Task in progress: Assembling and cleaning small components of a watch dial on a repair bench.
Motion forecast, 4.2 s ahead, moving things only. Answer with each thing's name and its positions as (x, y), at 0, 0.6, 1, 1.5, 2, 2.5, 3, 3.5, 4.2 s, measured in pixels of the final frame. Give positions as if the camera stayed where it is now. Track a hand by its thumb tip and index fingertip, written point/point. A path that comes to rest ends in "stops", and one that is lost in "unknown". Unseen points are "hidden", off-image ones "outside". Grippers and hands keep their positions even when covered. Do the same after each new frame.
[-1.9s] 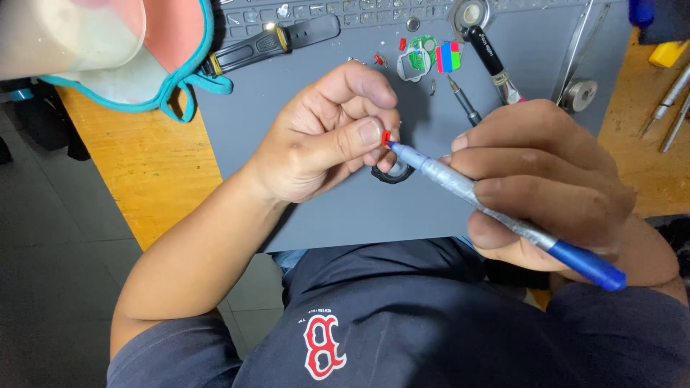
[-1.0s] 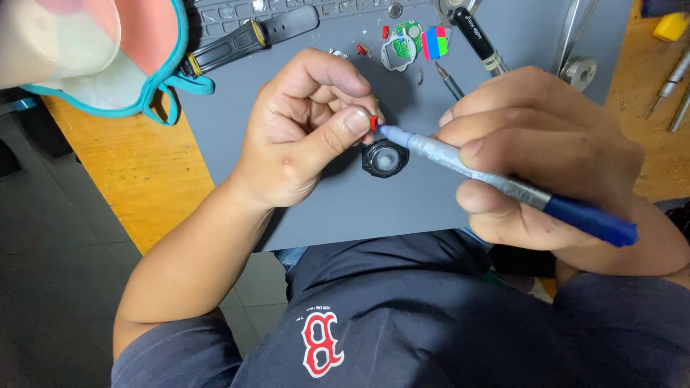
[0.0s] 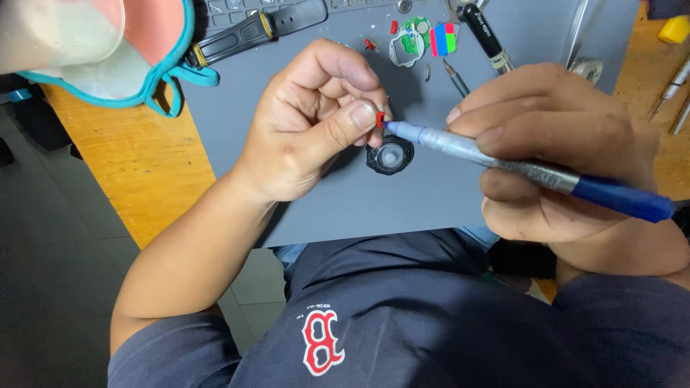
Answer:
blue and silver marker pen: (526, 167) (519, 178) (534, 170) (494, 193) (435, 186) (519, 172) (407, 178) (534, 152) (538, 111)
small red watch button: (381, 120) (382, 115) (383, 115) (381, 112) (364, 98) (379, 118) (348, 91) (381, 132) (399, 154)
left hand: (371, 115)/(369, 89) (372, 109)/(362, 89) (370, 110)/(364, 88) (368, 107)/(362, 85) (353, 95)/(347, 77) (364, 110)/(359, 92) (340, 89)/(333, 72) (373, 126)/(371, 104) (391, 148)/(395, 118)
right hand: (471, 162)/(494, 135) (475, 181)/(494, 148) (493, 143)/(496, 138) (461, 195)/(481, 168) (417, 195)/(431, 184) (476, 169)/(481, 147) (403, 206)/(402, 175) (503, 164)/(472, 130) (511, 119)/(482, 108)

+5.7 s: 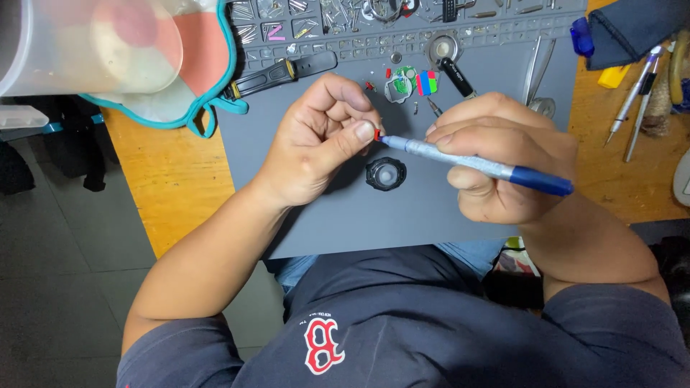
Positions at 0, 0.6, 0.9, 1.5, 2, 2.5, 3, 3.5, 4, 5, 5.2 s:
blue and silver marker pen: (474, 163) (429, 188) (502, 187) (472, 206) (469, 205) (500, 203) (507, 224) (488, 225) (482, 215) (462, 211) (448, 204)
small red watch button: (377, 135) (369, 119) (364, 140) (360, 147) (359, 143) (368, 173) (373, 169) (375, 165) (380, 159) (376, 152) (367, 147)
left hand: (368, 129)/(362, 110) (360, 116)/(350, 102) (357, 134)/(362, 105) (358, 141)/(365, 111) (354, 137)/(361, 110) (359, 167)/(361, 120) (363, 168)/(330, 102) (365, 160)/(349, 96) (370, 153)/(353, 84) (364, 152)/(335, 103) (355, 147)/(319, 110)
right hand: (459, 175)/(443, 144) (416, 199)/(422, 170) (474, 172)/(490, 165) (464, 235)/(463, 189) (460, 227)/(457, 184) (494, 194)/(502, 182) (543, 270)/(516, 210) (495, 259)/(489, 216) (481, 243)/(474, 196) (454, 230)/(452, 189) (441, 222)/(439, 186)

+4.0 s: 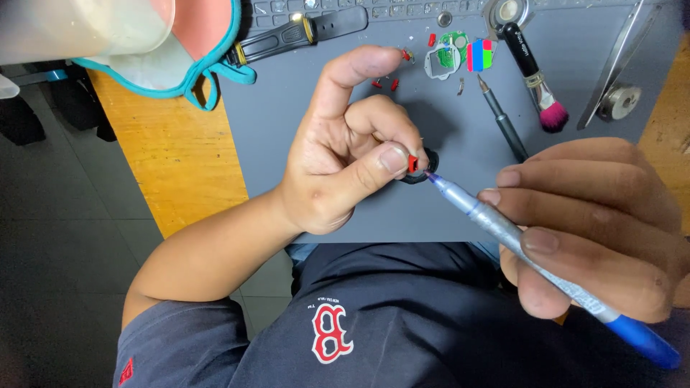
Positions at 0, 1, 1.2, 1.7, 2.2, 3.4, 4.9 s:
blue and silver marker pen: (550, 266) (520, 255) (500, 240) (515, 217) (467, 215) (649, 129) (560, 259)
small red watch button: (413, 163) (411, 161) (399, 154) (393, 139) (376, 122) (394, 136) (417, 159)
left hand: (401, 155)/(386, 58) (394, 156)/(361, 92) (383, 150)/(339, 102) (378, 139)/(348, 91) (367, 123)/(341, 77) (385, 132)/(401, 70) (405, 150)/(418, 92)
right hand: (542, 301)/(542, 240) (504, 274)/(511, 225) (486, 259)/(493, 218) (502, 237)/(494, 195) (456, 231)/(458, 192) (593, 179)/(593, 164) (549, 295)/(523, 219)

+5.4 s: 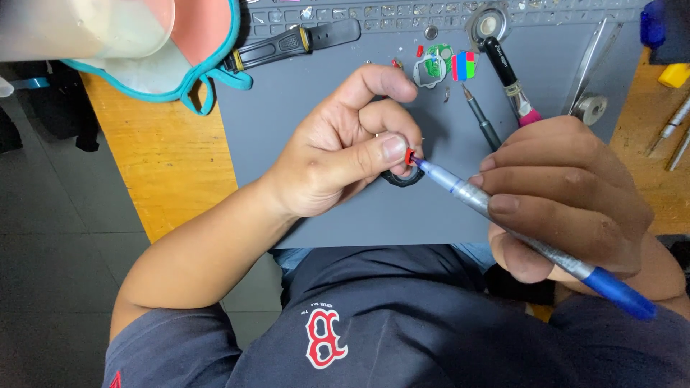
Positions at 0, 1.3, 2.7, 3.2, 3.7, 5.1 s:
blue and silver marker pen: (530, 235) (656, 94) (482, 129) (513, 138) (558, 204) (523, 194)
small red watch button: (410, 155) (339, 81) (418, 141) (419, 138) (415, 135) (412, 126)
left hand: (397, 148)/(410, 98) (316, 76)/(298, 34) (409, 127)/(425, 84) (409, 136)/(419, 88) (406, 132)/(416, 82) (400, 122)/(400, 85)
right hand: (523, 266)/(500, 203) outside/(654, 112) (417, 140)/(456, 150) (478, 149)/(479, 139) (527, 206)/(523, 176) (478, 185)/(484, 164)

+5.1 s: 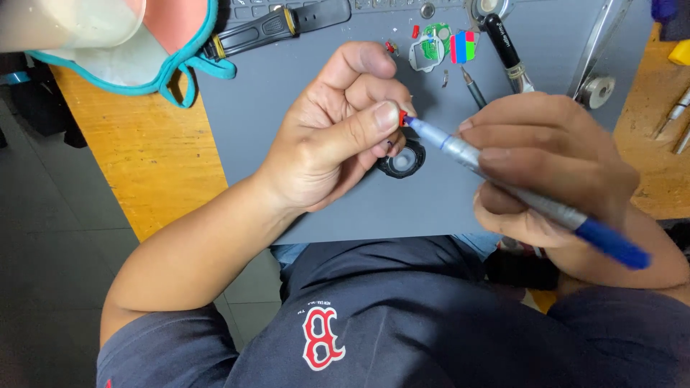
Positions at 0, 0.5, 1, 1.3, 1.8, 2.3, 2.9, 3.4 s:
blue and silver marker pen: (524, 192) (534, 195) (502, 135) (489, 137) (551, 123) (568, 112) (563, 119) (527, 111)
small red watch button: (403, 119) (406, 120) (387, 120) (391, 123) (347, 138) (375, 148) (421, 136) (421, 127)
left hand: (390, 115)/(389, 73) (394, 116)/(395, 75) (374, 117)/(382, 64) (377, 123)/(381, 72) (345, 137)/(362, 42) (368, 144)/(391, 49) (408, 138)/(388, 74) (405, 130)/(414, 91)
right hand: (475, 182)/(481, 159) (490, 178)/(493, 154) (405, 162)/(467, 172) (402, 142)/(449, 166) (443, 150)/(497, 170) (463, 151)/(511, 149) (451, 149)/(509, 145) (471, 126)/(475, 92)

